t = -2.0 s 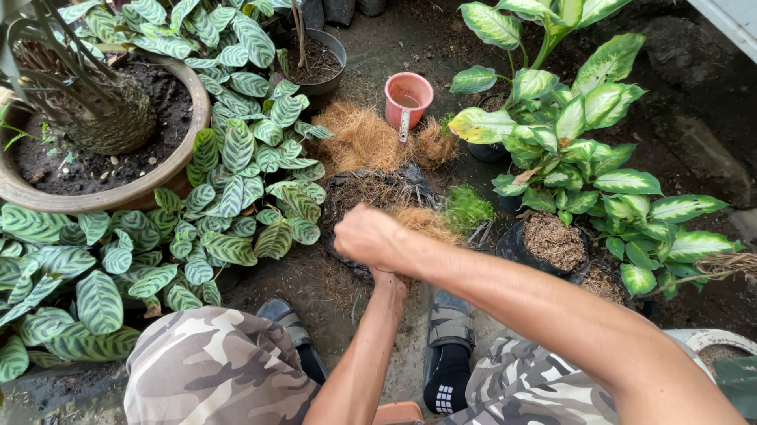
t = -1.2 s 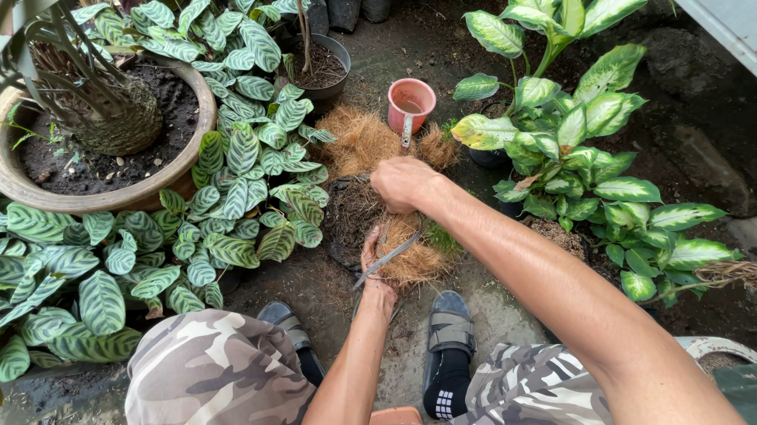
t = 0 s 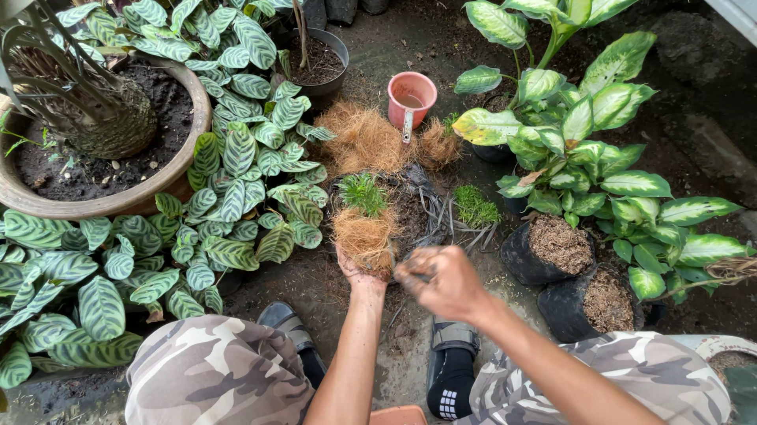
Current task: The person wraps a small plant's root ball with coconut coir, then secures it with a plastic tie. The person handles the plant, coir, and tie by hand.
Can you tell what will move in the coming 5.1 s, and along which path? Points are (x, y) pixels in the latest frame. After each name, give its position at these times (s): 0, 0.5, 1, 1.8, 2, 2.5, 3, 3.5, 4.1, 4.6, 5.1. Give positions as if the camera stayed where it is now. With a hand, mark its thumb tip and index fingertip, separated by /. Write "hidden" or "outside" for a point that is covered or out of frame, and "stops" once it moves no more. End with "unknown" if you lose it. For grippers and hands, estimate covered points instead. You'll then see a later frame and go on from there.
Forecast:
small plant with coir-wrapped root ball: (364, 229) (404, 218) (418, 250) (390, 242) (400, 239) (427, 209) (390, 195) (392, 217) (412, 227) stops
gray plastic tie: (379, 253) (359, 304) (392, 221) (411, 261) (416, 259) (421, 223) (396, 207) (406, 232) (415, 245) (415, 244) (414, 235)
left hand: (339, 231)/(357, 215) (381, 238)/(396, 235) (389, 235)/(397, 222) (369, 221)/(390, 209) (382, 219)/(403, 211) (376, 214)/(409, 204) (376, 208)/(385, 196) (368, 221)/(401, 216) (389, 226)/(404, 221) (393, 226)/(407, 221) (394, 226)/(411, 223)
right hand: (404, 276)/(403, 275) (363, 256)/(366, 257) (404, 205)/(412, 202) (418, 214)/(414, 209) (433, 219)/(425, 210) (453, 223)/(452, 202) (427, 222)/(427, 210) (425, 260)/(423, 250) (440, 260)/(438, 246) (439, 256)/(439, 241) (434, 253)/(442, 225)

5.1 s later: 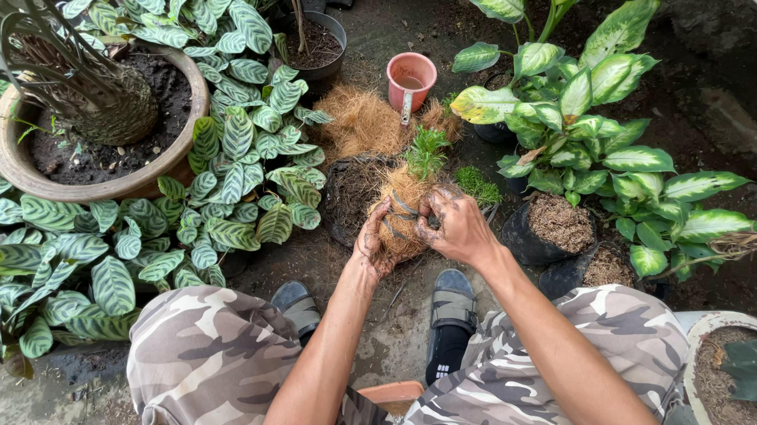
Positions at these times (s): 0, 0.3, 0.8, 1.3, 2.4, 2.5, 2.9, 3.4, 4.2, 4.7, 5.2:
small plant with coir-wrapped root ball: (406, 202) (403, 198) (399, 199) (384, 189) (399, 202) (404, 203) (404, 200) (387, 193) (395, 201) stops
gray plastic tie: (405, 210) (402, 205) (397, 206) (382, 202) (400, 209) (402, 211) (402, 207) (385, 204) (394, 207) stops
left hand: (384, 202)/(402, 199) (384, 200)/(398, 194) (381, 199)/(396, 193) (362, 192)/(385, 185) (379, 203)/(398, 197) (385, 202)/(404, 198) (384, 204)/(404, 197) (367, 200)/(386, 192) (375, 203)/(385, 196) stops
right hand: (425, 228)/(432, 200) (417, 214)/(429, 193) (410, 215)/(423, 198) (412, 225)/(402, 206) (417, 220)/(425, 202) (416, 224)/(432, 196) (415, 217)/(434, 191) (409, 231)/(407, 214) (416, 221)/(417, 208) (413, 227)/(425, 193) (412, 218)/(415, 208)

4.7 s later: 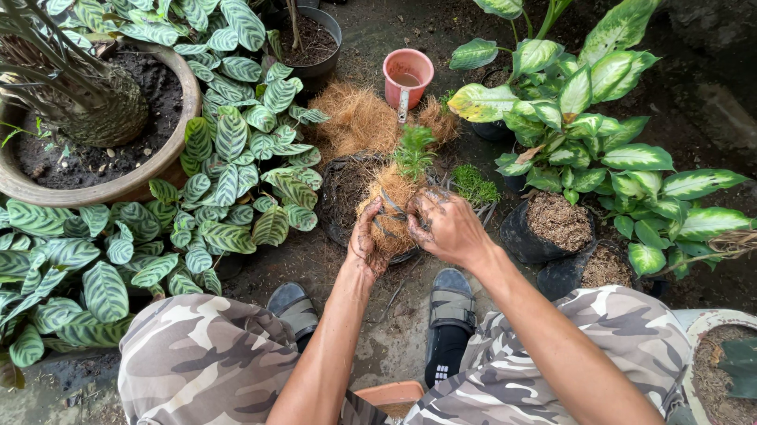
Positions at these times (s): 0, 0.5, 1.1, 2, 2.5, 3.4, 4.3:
small plant with coir-wrapped root ball: (394, 202) (392, 203) (386, 199) (388, 196) (380, 200) (383, 201) (451, 154)
left hand: (377, 202)/(392, 198) (374, 202)/(388, 196) (364, 200)/(391, 192) (364, 200)/(382, 190) (351, 198)/(386, 190) (353, 200)/(376, 181) (379, 194)/(386, 194)
right hand: (412, 228)/(423, 194) (410, 220)/(413, 209) (408, 220)/(413, 211) (419, 210)/(414, 202) (417, 203)/(417, 185) (379, 228)/(407, 177) (440, 167)/(465, 144)

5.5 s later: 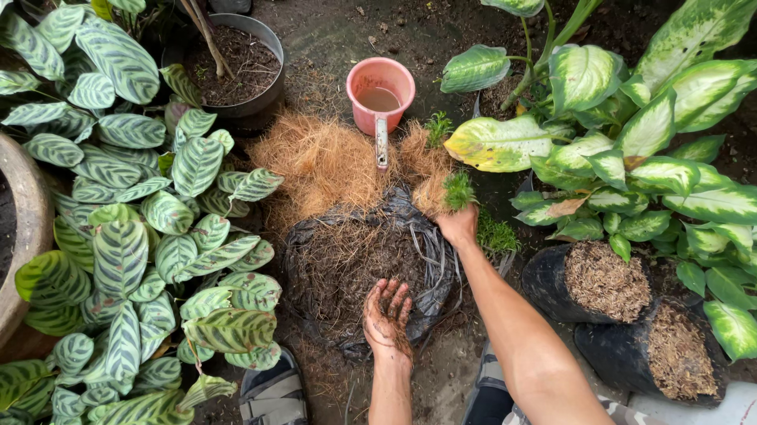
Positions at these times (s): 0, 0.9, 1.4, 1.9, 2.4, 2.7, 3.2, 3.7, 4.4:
bunch of gray plastic strips: (459, 272) (459, 272) (469, 275) (497, 310) (509, 284) (511, 285) (488, 328) (459, 352) (459, 352)
small green seedling: hidden hidden hidden hidden hidden hidden hidden (482, 232) (468, 221)
left hand: (373, 289)/(382, 281) (363, 281)/(371, 275) (345, 298)/(353, 287) (368, 303)/(374, 295) (426, 315)/(426, 312) (418, 311)/(419, 306) (417, 317)/(419, 311) (405, 310)/(405, 304) (403, 306)/(401, 280)
right hand: (441, 214)/(451, 198) (494, 219)/(496, 206) (482, 275)/(475, 266) (523, 312)/(546, 309) (480, 283)/(475, 251) (489, 287)/(479, 270) (501, 373)/(494, 367) (490, 286)/(476, 264) (453, 279)/(455, 260)

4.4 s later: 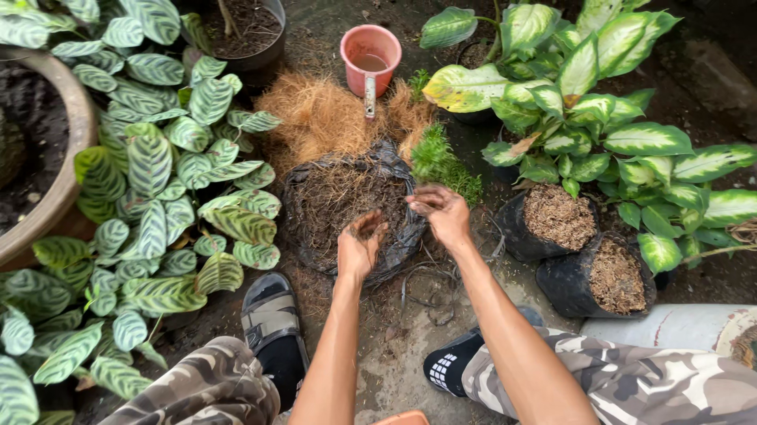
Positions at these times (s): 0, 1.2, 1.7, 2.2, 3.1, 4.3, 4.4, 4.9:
small green seedling: (431, 157) (262, 162) (263, 163) (264, 165) (259, 164) (267, 156) (265, 158) (261, 159)
left hand: (375, 234)/(373, 212) (295, 211)/(297, 201) (297, 212)/(295, 203) (300, 208)/(299, 203) stops
right hand: (417, 206)/(418, 191) (322, 162)/(330, 160) (334, 170)/(335, 171) (303, 142)/(304, 127) (341, 129)/(329, 118) (350, 253)/(325, 222) (354, 256)/(332, 233) (362, 228)/(350, 207)

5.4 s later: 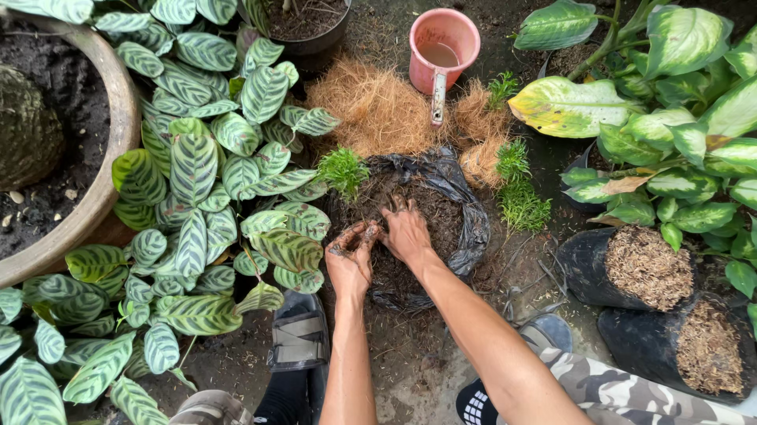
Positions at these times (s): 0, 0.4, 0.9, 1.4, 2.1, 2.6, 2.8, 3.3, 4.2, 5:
small green seedling: (342, 171) (335, 171) (346, 167) (352, 169) (356, 169) (352, 171) (354, 165) (354, 164) (378, 157) (356, 163)
left hand: (372, 231)/(367, 224) (368, 231)/(365, 221) (378, 228)/(374, 220) (377, 231)/(377, 221) (380, 233)/(380, 225) (380, 233)/(378, 225) (381, 229)/(377, 219) (381, 225)/(377, 218) (386, 230)/(390, 215) (375, 233)/(380, 217)
right hand: (385, 232)/(383, 205) (389, 248)/(383, 220) (417, 236)/(401, 213) (413, 265)/(399, 235) (410, 255)/(398, 244) (426, 249)/(419, 209) (426, 268)/(399, 225) (414, 250)/(415, 222) (421, 249)/(411, 207) (415, 238)/(401, 200)

